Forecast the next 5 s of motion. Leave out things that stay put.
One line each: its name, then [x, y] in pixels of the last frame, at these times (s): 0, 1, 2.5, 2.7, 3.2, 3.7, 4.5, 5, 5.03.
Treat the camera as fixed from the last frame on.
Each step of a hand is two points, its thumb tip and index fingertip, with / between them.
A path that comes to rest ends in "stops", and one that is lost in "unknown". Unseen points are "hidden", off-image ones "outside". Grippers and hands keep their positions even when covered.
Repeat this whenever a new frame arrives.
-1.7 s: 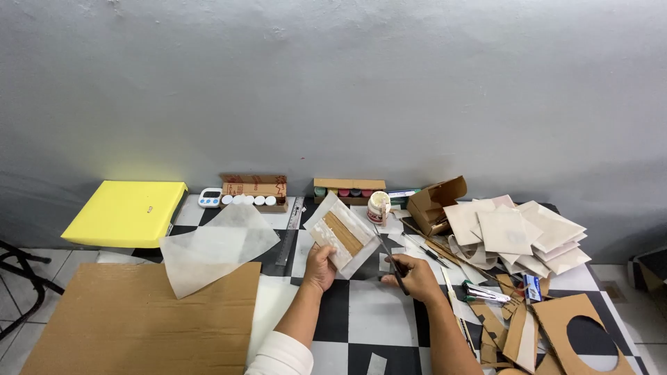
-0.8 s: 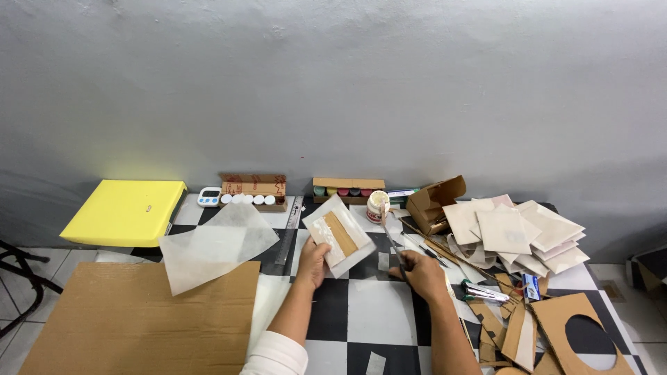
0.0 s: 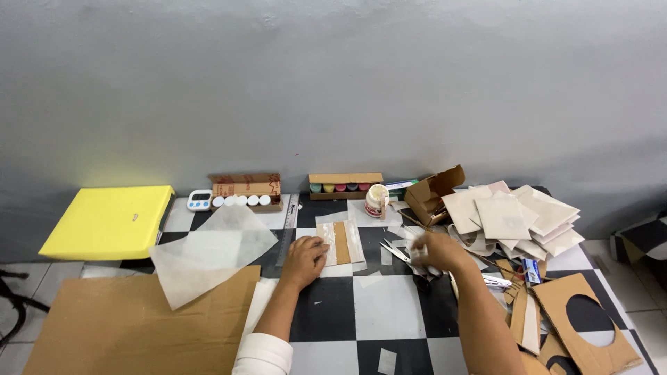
wooden glue spreader stick: [382, 196] [391, 192] [367, 247] [362, 251] [356, 256] [361, 253] [356, 255] stops
right hand: [416, 264]/[416, 252] [406, 194]/[405, 203] [376, 241]/[382, 234] [373, 246]/[377, 241] [369, 256]/[365, 252] [376, 252]/[372, 249] [367, 252]/[364, 249] stops

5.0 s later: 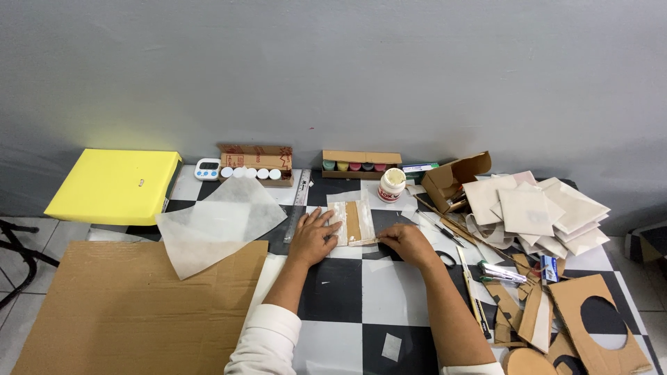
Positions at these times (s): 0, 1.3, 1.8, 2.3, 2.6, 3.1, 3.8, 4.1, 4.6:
wooden glue spreader stick: [366, 242] [370, 241] [372, 216] [369, 217] [367, 217] [370, 217] [371, 216] [368, 215] [368, 222]
right hand: [381, 238]/[378, 235] [384, 243]/[379, 237] [386, 222]/[382, 215] [383, 220]/[381, 215] [381, 221]/[379, 216] [382, 221]/[381, 214] [382, 220]/[380, 214] [379, 220]/[378, 214] [381, 227]/[378, 221]

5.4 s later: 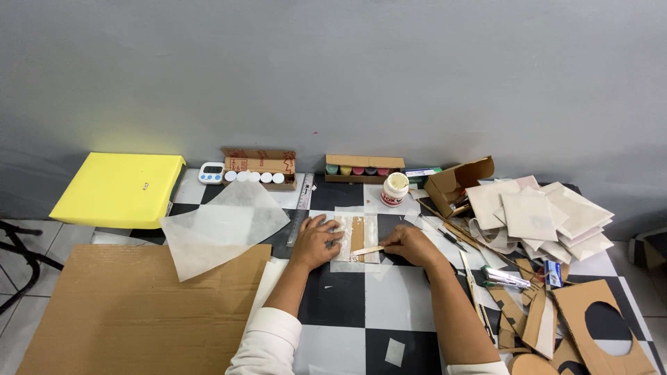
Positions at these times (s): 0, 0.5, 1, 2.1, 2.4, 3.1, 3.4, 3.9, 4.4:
paper-wrapped cardboard square: [357, 239] [357, 239] [358, 239] [357, 238] [356, 238] [355, 251] stops
wooden glue spreader stick: [370, 249] [378, 251] [371, 252] [376, 223] [376, 223] [402, 182] stops
left hand: [338, 246]/[344, 236] [337, 246]/[344, 235] [337, 246]/[344, 235] [338, 245]/[343, 236] [338, 245]/[343, 236] [336, 242]/[341, 238] [340, 236]/[343, 212] [342, 234]/[349, 216] [343, 234]/[343, 229]
right hand: [384, 250]/[380, 244] [392, 251]/[387, 247] [386, 253]/[381, 249] [395, 228]/[387, 228] [394, 227]/[385, 227] [406, 185]/[403, 169] [382, 226]/[379, 209] [379, 238]/[373, 215] [377, 237]/[373, 233]

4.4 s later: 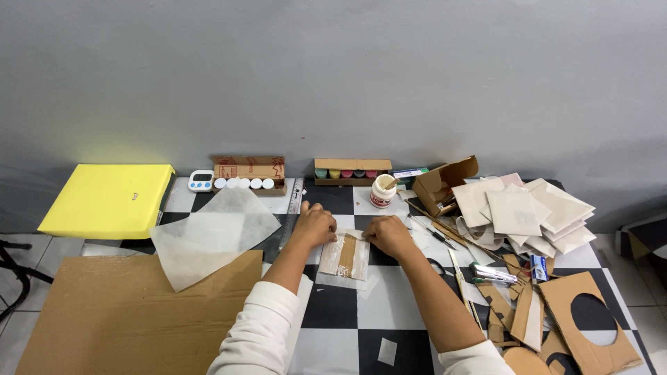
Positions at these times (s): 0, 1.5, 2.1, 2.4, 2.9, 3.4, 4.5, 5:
left hand: [334, 237]/[334, 232] [337, 236]/[342, 239] [338, 236]/[343, 233] [334, 234]/[347, 225] [322, 237]/[333, 224] [335, 257]/[333, 236] [338, 270]/[337, 243] [338, 270]/[337, 243]
right hand: [368, 239]/[365, 235] [362, 245]/[348, 231] [363, 247]/[356, 234] [371, 245]/[361, 224] [368, 246]/[354, 235] [370, 258]/[360, 246] [362, 289]/[364, 286] [362, 283]/[364, 286]

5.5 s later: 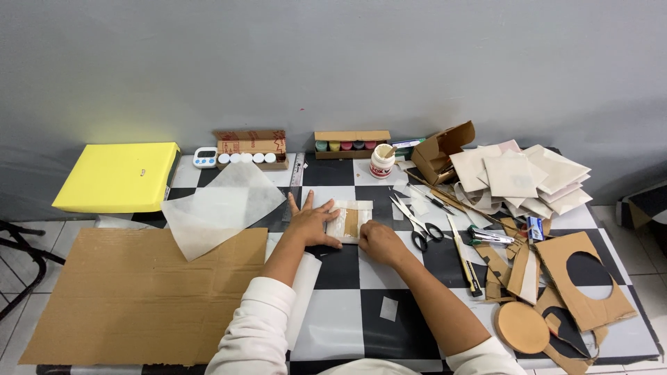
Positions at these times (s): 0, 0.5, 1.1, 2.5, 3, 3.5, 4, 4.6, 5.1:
paper-wrapped cardboard square: [350, 223] [351, 222] [351, 222] [350, 221] [352, 205] [352, 208] [358, 212] stops
left hand: [344, 246]/[339, 213] [343, 241]/[340, 212] [341, 239]/[339, 213] [336, 234]/[338, 210] [329, 214]/[326, 203] [337, 220]/[328, 212] [345, 227]/[331, 206] [346, 229]/[334, 205] [347, 228]/[338, 201]
right hand: [362, 240]/[364, 241] [359, 241]/[365, 243] [355, 235]/[367, 239] [381, 230]/[374, 226] [378, 209]/[368, 198] [384, 200]/[382, 184] [385, 210]/[385, 195] [381, 216]/[372, 207] [373, 219]/[367, 201]

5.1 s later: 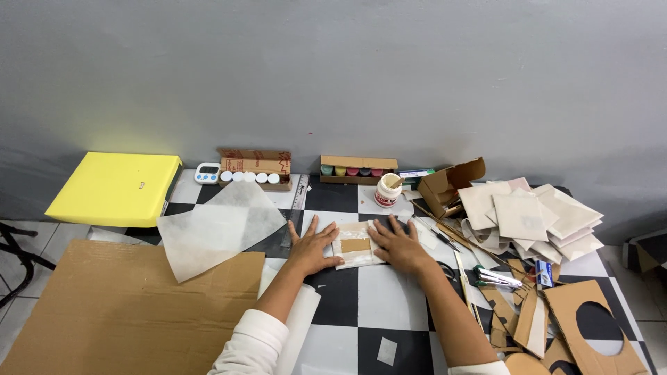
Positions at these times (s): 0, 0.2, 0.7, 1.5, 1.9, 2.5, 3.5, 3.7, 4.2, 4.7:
left hand: [345, 260]/[338, 230] [345, 259]/[338, 230] [349, 259]/[340, 230] [351, 264]/[340, 227] [349, 262]/[339, 226] [351, 264]/[341, 227] [362, 273]/[342, 232] [362, 273]/[342, 235] [355, 270]/[347, 231] [347, 270]/[343, 223]
right hand: [373, 251]/[367, 231] [363, 257]/[364, 232] [346, 277]/[359, 232] [345, 279]/[357, 233] [378, 240]/[370, 229] [372, 256]/[371, 228] [367, 277]/[367, 270] [365, 263]/[365, 254] [339, 271]/[351, 238] [339, 271]/[349, 234]

